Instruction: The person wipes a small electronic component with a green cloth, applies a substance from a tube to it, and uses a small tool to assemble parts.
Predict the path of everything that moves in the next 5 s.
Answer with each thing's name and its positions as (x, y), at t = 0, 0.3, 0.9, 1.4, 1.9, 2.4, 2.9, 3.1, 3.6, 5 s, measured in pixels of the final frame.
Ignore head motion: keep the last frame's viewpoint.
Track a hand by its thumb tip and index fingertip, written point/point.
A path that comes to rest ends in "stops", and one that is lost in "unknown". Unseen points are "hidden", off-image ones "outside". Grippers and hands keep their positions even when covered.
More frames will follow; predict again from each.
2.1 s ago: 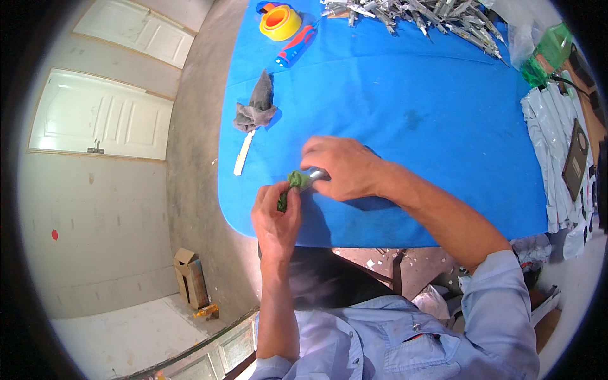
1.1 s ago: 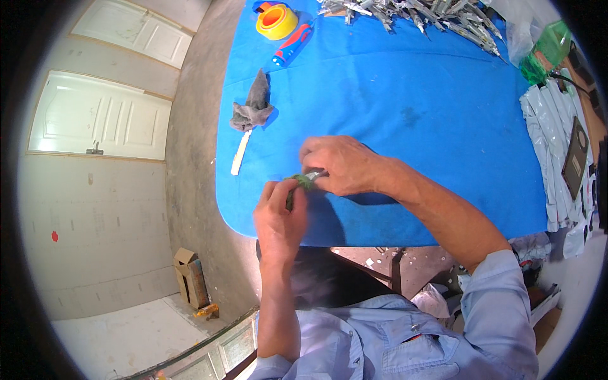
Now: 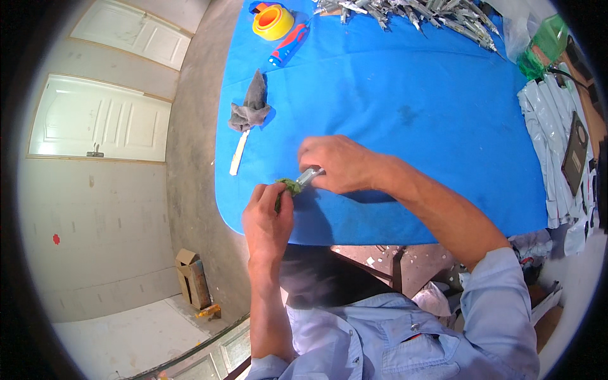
green cloth: (290, 187) (300, 175) (282, 194) (279, 239) (330, 256) (263, 289) (258, 296) (265, 293) (256, 292) (276, 304)
silver metal drafting compass: (309, 176) (315, 170) (304, 181) (309, 166) (325, 149) (260, 278) (261, 289) (268, 284) (273, 294) (267, 289)
left hand: (285, 192)/(285, 186) (293, 184)/(290, 178) (276, 202)/(274, 197) (269, 237)/(274, 233) (323, 251)/(327, 248) (252, 283)/(254, 278) (256, 296)/(258, 292) (263, 294)/(266, 291) (254, 295)/(256, 292) (277, 309)/(273, 308)
right hand: (317, 179)/(310, 171) (317, 175)/(309, 167) (317, 179)/(313, 170) (323, 169)/(320, 156) (348, 162)/(345, 171) (276, 286)/(280, 294) (269, 300)/(265, 293) (277, 298)/(271, 288) (275, 300)/(269, 288) (271, 288)/(266, 287)

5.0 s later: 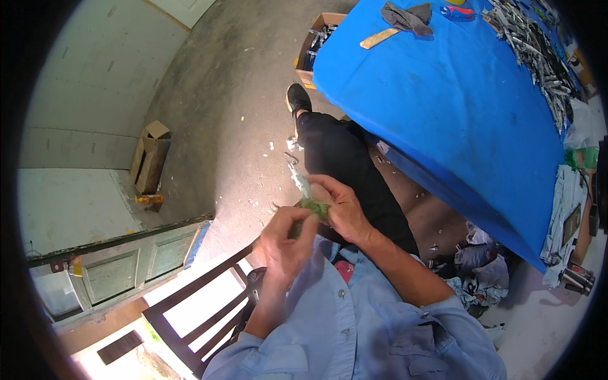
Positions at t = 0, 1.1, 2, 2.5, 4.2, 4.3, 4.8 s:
green cloth: (314, 209) (322, 209) (314, 199) (298, 176) (329, 214) (330, 214) (292, 180)
silver metal drafting compass: (303, 187) (308, 186) (310, 184) (316, 199) (312, 195) (312, 197) (318, 204)
left hand: (311, 217)/(306, 214) (317, 217)/(312, 213) (312, 207)/(307, 205) (298, 182)/(294, 181) (323, 220)/(319, 217) (322, 218)/(318, 215) (288, 181)/(285, 181)
right hand: (311, 188)/(300, 184) (318, 182)/(302, 178) (321, 181)/(304, 183) (320, 186)/(306, 198) (318, 186)/(302, 190) (318, 186)/(302, 190) (318, 189)/(311, 208)

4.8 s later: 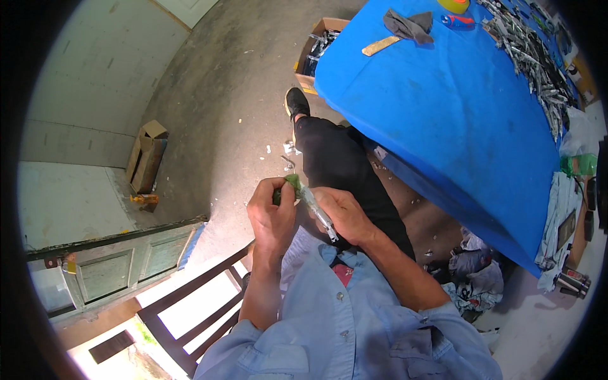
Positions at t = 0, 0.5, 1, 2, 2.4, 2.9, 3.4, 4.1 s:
green cloth: (292, 183) (326, 215) (292, 182) (306, 196) (316, 196) (316, 195) (319, 200) (306, 195)
silver metal drafting compass: (317, 208) (313, 199) (318, 207) (321, 202) (316, 196) (313, 189) (312, 188) (319, 200)
left hand: (288, 184)/(285, 184) (323, 223)/(321, 218) (291, 184)/(288, 183) (308, 208)/(305, 202) (314, 206)/(312, 202) (314, 203)/(314, 200) (317, 209)/(315, 205) (303, 202)/(301, 198)
right hand: (318, 193)/(310, 212) (319, 188)/(304, 191) (319, 189)/(302, 194) (323, 188)/(305, 188) (321, 188)/(305, 186) stops

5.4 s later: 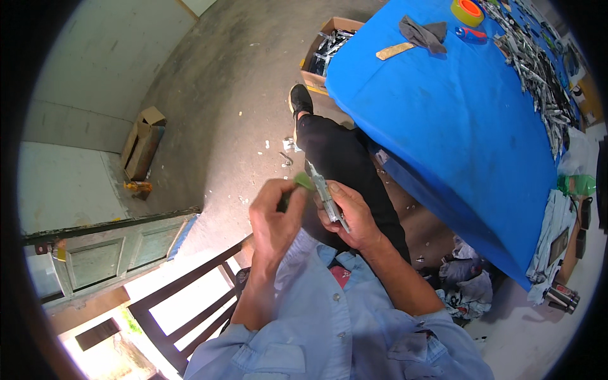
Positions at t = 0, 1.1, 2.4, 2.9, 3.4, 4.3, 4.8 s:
green cloth: (301, 181) (305, 124) (410, 41) (427, 69) (397, 34) (404, 40) (420, 68)
silver metal drafting compass: (326, 197) (409, 85) (417, 62) (420, 61) (412, 64) (415, 67) (420, 58)
left hand: (301, 193)/(298, 188) (303, 128)/(301, 129) (411, 45)/(407, 44) (424, 71)/(420, 69) (399, 36)/(392, 38) (405, 43)/(398, 43) (417, 69)/(412, 69)
right hand: (332, 185)/(310, 187) (417, 79)/(395, 75) (423, 53)/(406, 42) (426, 51)/(410, 42) (418, 55)/(399, 47) (418, 53)/(400, 46) (425, 47)/(408, 42)

